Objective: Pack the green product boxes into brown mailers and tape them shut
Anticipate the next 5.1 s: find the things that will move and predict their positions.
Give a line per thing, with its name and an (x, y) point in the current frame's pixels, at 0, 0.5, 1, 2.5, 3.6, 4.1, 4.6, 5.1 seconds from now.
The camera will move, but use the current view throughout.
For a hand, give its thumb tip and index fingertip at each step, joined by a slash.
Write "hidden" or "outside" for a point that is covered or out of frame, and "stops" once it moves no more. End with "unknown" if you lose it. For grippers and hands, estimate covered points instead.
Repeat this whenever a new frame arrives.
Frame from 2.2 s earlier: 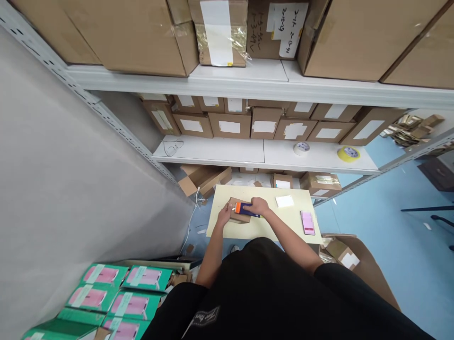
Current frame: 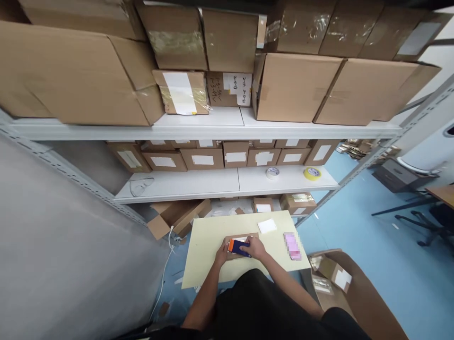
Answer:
small brown cardboard mailer box: (240, 246) (251, 245) (233, 242) (225, 244) (229, 235) (235, 235) (246, 229) (246, 226)
orange and blue tape dispenser: (239, 247) (283, 242) (248, 235) (246, 252) (273, 251) stops
left hand: (230, 240)/(228, 238) (237, 239)/(234, 236) (219, 236)/(218, 238) (214, 238)/(216, 240) (219, 235)/(221, 230) (232, 248)/(233, 246) (239, 244)/(236, 234) (265, 225)/(259, 217)
right hand: (243, 248)/(247, 245) (287, 243)/(294, 242) (254, 236)/(257, 236) (245, 251)/(249, 249) (246, 234)/(243, 232) (252, 249)/(249, 249) (257, 245)/(256, 241) (272, 234)/(271, 225)

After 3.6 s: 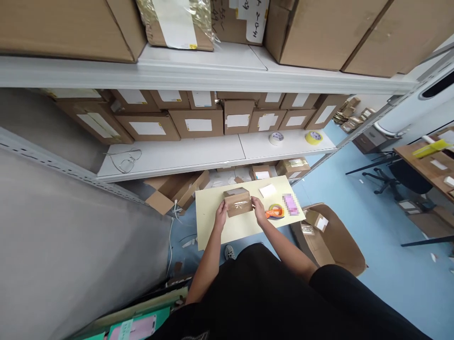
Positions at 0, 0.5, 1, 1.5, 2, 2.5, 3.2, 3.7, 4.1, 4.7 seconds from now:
small brown cardboard mailer box: (238, 201) (241, 201) (249, 195) stops
white adhesive label: (267, 191) (267, 191) (267, 191) (267, 187) (267, 187) (270, 187) (286, 182) (295, 174) (296, 178) (298, 180)
strip of white labels: hidden hidden hidden (271, 184) (273, 184) (277, 184) (293, 184) (301, 183) (296, 185) (294, 184)
left hand: (226, 203)/(227, 198) (239, 213)/(239, 211) (245, 209)/(240, 200) (265, 190)/(259, 183) (264, 191)/(261, 186) (267, 188)/(264, 185) (286, 184)/(281, 184) (295, 185)/(291, 182) unknown
right hand: (254, 198)/(249, 197) (257, 211)/(253, 211) (261, 207)/(259, 204) (272, 196)/(270, 189) (270, 198)/(264, 190) (277, 191)/(275, 185) (292, 182)/(292, 185) (300, 178)/(292, 180) (300, 178)/(297, 178) (304, 180)/(302, 184)

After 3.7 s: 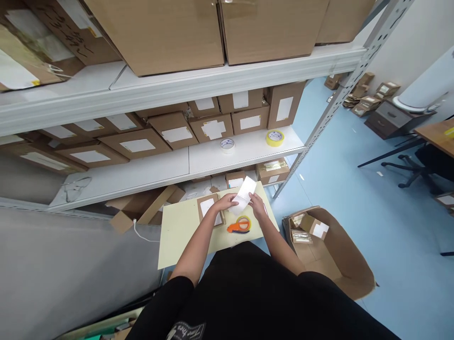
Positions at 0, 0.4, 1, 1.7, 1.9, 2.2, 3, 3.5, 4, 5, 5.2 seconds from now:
white adhesive label: (247, 189) (248, 194) (251, 196) (251, 195) (246, 196) (236, 200) (212, 195) (219, 210) (225, 205) (184, 209) (153, 218)
white label backing paper: hidden hidden hidden hidden hidden hidden hidden hidden (221, 208) (138, 225) (105, 246)
right hand: (250, 194)/(247, 195) (250, 195)/(251, 193) (257, 196)/(259, 199) (256, 198)/(260, 197) (252, 199)/(255, 196) (241, 201)/(242, 193) (226, 208)/(226, 208) (226, 209)/(226, 211) (226, 210)/(228, 212) (186, 210)/(191, 209) (149, 217)/(155, 214)

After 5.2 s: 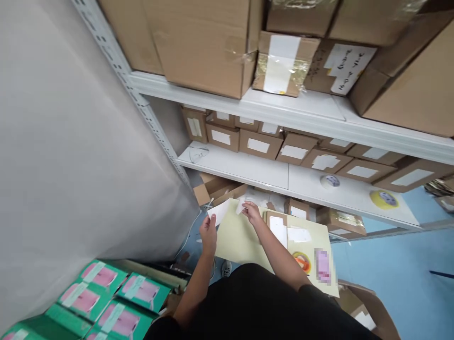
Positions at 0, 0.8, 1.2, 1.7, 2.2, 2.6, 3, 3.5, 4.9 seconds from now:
small brown cardboard mailer box: (277, 230) (277, 230) (277, 230) (277, 230) (277, 230) (277, 230) (277, 230) (274, 224) (283, 219)
white adhesive label: (241, 205) (231, 212) (270, 221) (274, 228) (275, 231) (275, 231) (274, 231) (274, 229) (280, 224)
left hand: (215, 215)/(218, 215) (233, 220)/(234, 219) (262, 230)/(256, 214) (266, 231)/(261, 224) (266, 235)/(262, 228) (264, 235)/(261, 228) (264, 235)/(260, 229) (269, 237)/(272, 228) (273, 229)/(273, 220)
right hand: (242, 204)/(244, 203) (238, 214)/(236, 219) (267, 229)/(269, 234) (278, 232)/(279, 234) (277, 237)/(279, 233) (276, 238)/(278, 234) (275, 239)/(277, 236) (275, 248)/(274, 237) (285, 236)/(288, 227)

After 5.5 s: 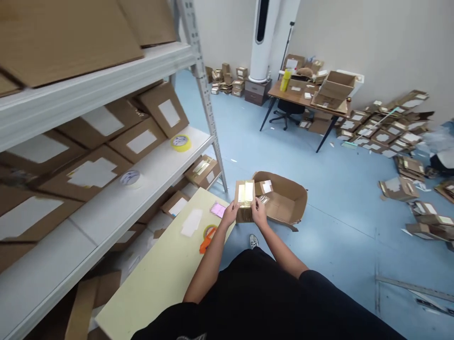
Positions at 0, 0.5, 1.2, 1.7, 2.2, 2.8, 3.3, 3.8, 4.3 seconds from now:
small brown cardboard mailer box: (245, 200) (261, 183) (263, 199) stops
orange and blue tape dispenser: (208, 239) (208, 239) (208, 239) (208, 239) (208, 239) (216, 239) (205, 242) (163, 266) outside
white adhesive label: (245, 195) (261, 178) hidden hidden hidden hidden hidden hidden hidden
left hand: (239, 203)/(241, 200) (251, 177)/(248, 174) (208, 201)/(207, 195) (145, 270)/(142, 260) (171, 274)/(167, 267) (207, 278)/(205, 273) (182, 282)/(183, 276) (115, 323)/(123, 303) outside
right hand: (253, 203)/(253, 197) (277, 176)/(277, 172) (227, 191)/(226, 184) (168, 249)/(163, 238) (203, 239)/(198, 230) (218, 245)/(216, 240) (204, 247)/(204, 244) (169, 280)/(171, 267) (128, 320)/(128, 318)

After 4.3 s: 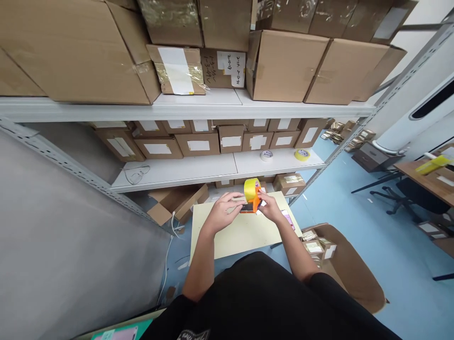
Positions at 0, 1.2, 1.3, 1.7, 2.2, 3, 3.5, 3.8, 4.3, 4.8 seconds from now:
orange and blue tape dispenser: (250, 197) (259, 182) (260, 182) (259, 181) (260, 179) (253, 162) stops
left hand: (241, 206)/(248, 202) (256, 188)/(259, 188) (258, 187)/(259, 186) (256, 177)/(258, 180) (251, 166)/(253, 169) (243, 182)/(235, 170) (241, 194)/(237, 185) (236, 213)/(231, 204) (192, 295)/(179, 285) outside
right hand: (254, 204)/(253, 203) (260, 190)/(258, 188) (261, 190)/(259, 187) (261, 191)/(258, 182) (265, 187)/(262, 177) (257, 168)/(254, 162) (252, 172)/(249, 163) (245, 198)/(240, 190) (203, 272)/(192, 264) outside

